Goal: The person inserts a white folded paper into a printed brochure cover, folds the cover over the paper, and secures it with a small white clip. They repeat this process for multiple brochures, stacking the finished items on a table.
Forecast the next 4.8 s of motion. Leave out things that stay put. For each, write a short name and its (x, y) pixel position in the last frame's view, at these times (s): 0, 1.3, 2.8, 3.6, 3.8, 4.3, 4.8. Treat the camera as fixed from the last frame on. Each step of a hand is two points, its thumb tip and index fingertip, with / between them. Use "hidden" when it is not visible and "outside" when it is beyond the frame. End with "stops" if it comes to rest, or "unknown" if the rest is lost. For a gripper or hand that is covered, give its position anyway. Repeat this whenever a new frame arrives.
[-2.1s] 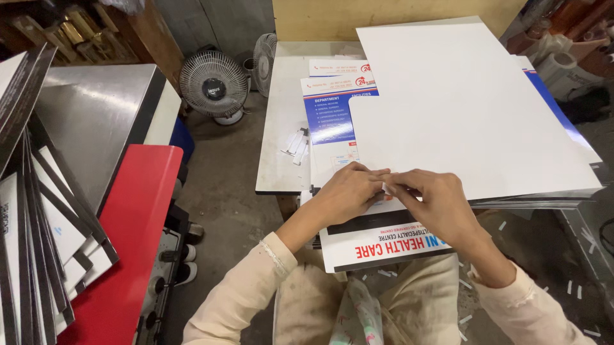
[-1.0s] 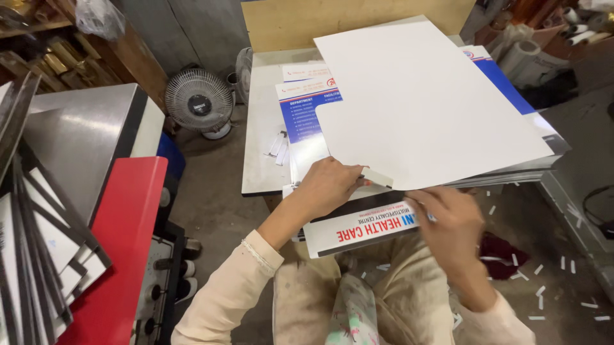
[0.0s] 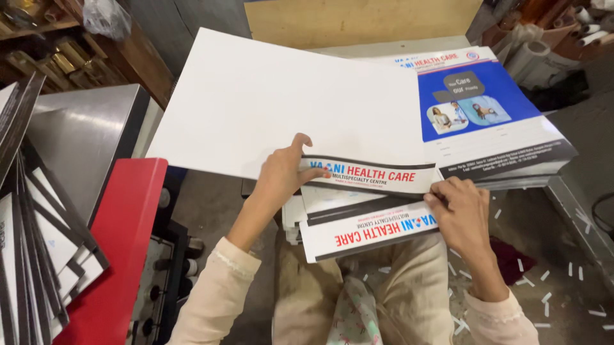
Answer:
printed health care folder sheet: (302, 115) (320, 130) (92, 138) outside stops
printed health care folder sheet: (465, 125) (465, 125) (465, 125) (465, 125) (465, 125) (396, 141) (340, 151)
left hand: (329, 176)/(308, 147) (389, 213)/(402, 187) (198, 215)/(227, 197) outside/(151, 302) (221, 309)/(209, 273) (381, 283)/(356, 235) (378, 299)/(375, 271)
right hand: (428, 199)/(432, 197) (398, 234)/(439, 187) (209, 202)/(181, 154) (123, 263)/(68, 228) (328, 282)/(316, 200) (395, 207)/(385, 181) (337, 242)/(326, 224)

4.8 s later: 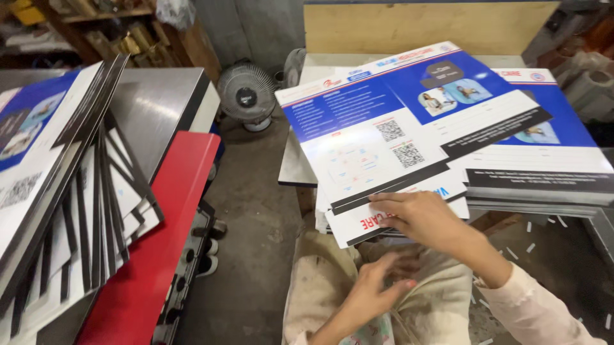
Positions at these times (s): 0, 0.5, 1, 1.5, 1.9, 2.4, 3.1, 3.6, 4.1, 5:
printed health care folder sheet: (408, 129) (415, 125) (475, 87) (411, 110) (411, 107) (411, 103) (428, 104) (434, 104) (438, 105) (410, 98)
left hand: (412, 282)/(411, 256) (373, 267)/(371, 251) (467, 171)/(514, 120) (419, 199)/(432, 172) (409, 205)/(421, 172) (392, 213)/(420, 164) (396, 211)/(420, 162) (439, 214)/(427, 175) (445, 193)/(427, 187) (417, 154)/(420, 127)
right hand: (380, 223)/(371, 204) (379, 224)/(375, 200) (549, 152)/(542, 153) (497, 207)/(497, 209) (461, 202)/(454, 181) (506, 237)/(462, 179) (526, 226)/(480, 177) (520, 224)/(488, 178) (512, 221)/(489, 184) (435, 184)/(440, 141)

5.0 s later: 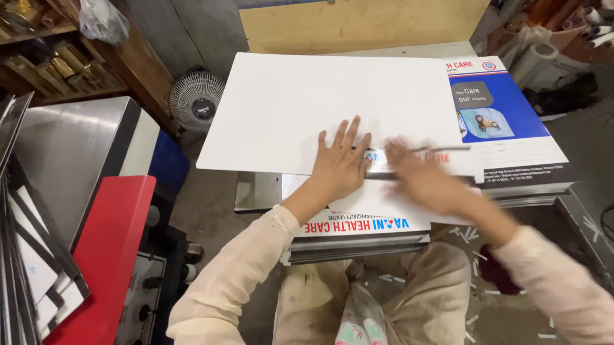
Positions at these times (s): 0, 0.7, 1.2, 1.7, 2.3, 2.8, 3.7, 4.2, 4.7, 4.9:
printed health care folder sheet: (336, 115) (336, 116) (412, 82) (415, 104) (419, 108) (413, 109) (408, 111) (406, 108) (391, 118) (368, 119)
left hand: (367, 163)/(366, 134) (334, 169)/(340, 150) (294, 87)/(317, 43) (358, 193)/(355, 182) (348, 211)/(359, 178) (355, 201)/(359, 190) (353, 200)/(355, 193) (357, 200)/(355, 190) (371, 202)/(355, 202) (381, 215)/(365, 214)
right hand: (388, 193)/(388, 146) (483, 185)/(504, 160) (410, 212)/(402, 204) (367, 194)/(362, 190) (366, 201)/(373, 191) (359, 196)/(358, 188) (357, 196)/(355, 190) (414, 197)/(422, 187) (408, 230)/(412, 221) (399, 219)/(401, 214)

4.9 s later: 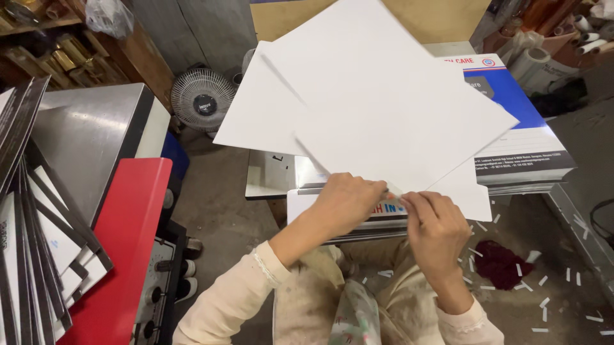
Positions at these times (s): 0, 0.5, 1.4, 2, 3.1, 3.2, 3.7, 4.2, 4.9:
printed health care folder sheet: (379, 105) (326, 108) (323, 109) (323, 105) (216, 55) (145, 85) outside outside outside
printed health care folder sheet: (259, 120) (259, 120) (259, 120) (259, 120) (259, 120) (259, 120) (259, 120) (259, 120) (338, 132)
left hand: (390, 196)/(374, 197) (332, 154)/(317, 144) (331, 156)/(331, 133) (346, 170)/(348, 142) (213, 118)/(242, 135) (152, 164)/(176, 146) outside/(57, 326) (196, 312)/(185, 275) (388, 305)/(386, 268)
right hand: (408, 200)/(410, 195) (444, 179)/(450, 174) (372, 216)/(401, 162) (412, 196)/(431, 149) (266, 202)/(261, 124) (214, 166)/(177, 118) outside (123, 210)/(69, 179) (395, 239)/(385, 201)

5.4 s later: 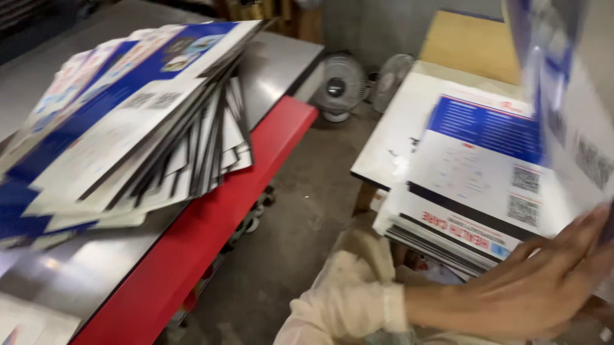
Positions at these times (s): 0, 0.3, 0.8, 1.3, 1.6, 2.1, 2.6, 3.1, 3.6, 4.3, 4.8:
printed health care folder sheet: (571, 115) (571, 109) (608, 158) outside (605, 97) (502, 158) (538, 152) (528, 157) (524, 152) outside outside
left hand: (575, 305)/(602, 247) outside (512, 231)/(524, 186) outside (600, 287)/outside (491, 273)/(514, 211) (533, 236)/(549, 218) (539, 204)/(532, 182) (504, 204)/(500, 169) (526, 116)/(572, 97) (509, 227)/(504, 214)
right hand: (576, 260)/(592, 232) outside outside/(613, 226) outside (610, 210)/(597, 174) (554, 273)/(540, 230) (585, 231)/(585, 233) (571, 220)/(593, 209) outside (613, 297)/(603, 271) (511, 225)/(512, 218)

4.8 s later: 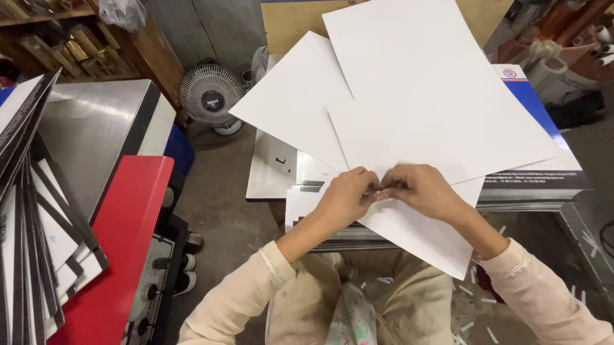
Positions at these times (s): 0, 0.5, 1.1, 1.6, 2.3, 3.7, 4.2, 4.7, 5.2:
printed health care folder sheet: (432, 101) (434, 106) (424, 107) (423, 106) (416, 104) (364, 107) (338, 113) (342, 122) (337, 107)
left hand: (384, 196)/(377, 185) (372, 225)/(384, 175) (380, 197)/(386, 191) (382, 202)/(383, 192) (379, 201)/(382, 194) (359, 166)/(349, 156) (365, 156)/(349, 138) (374, 163)/(371, 138) (354, 163)/(349, 128)
right hand: (386, 193)/(385, 185) (396, 207)/(398, 197) (384, 194)/(383, 187) (384, 196)/(385, 195) (382, 197)/(384, 193) (448, 199)/(454, 195) (460, 188)/(476, 165) (430, 211)/(471, 160) (454, 179)/(461, 149)

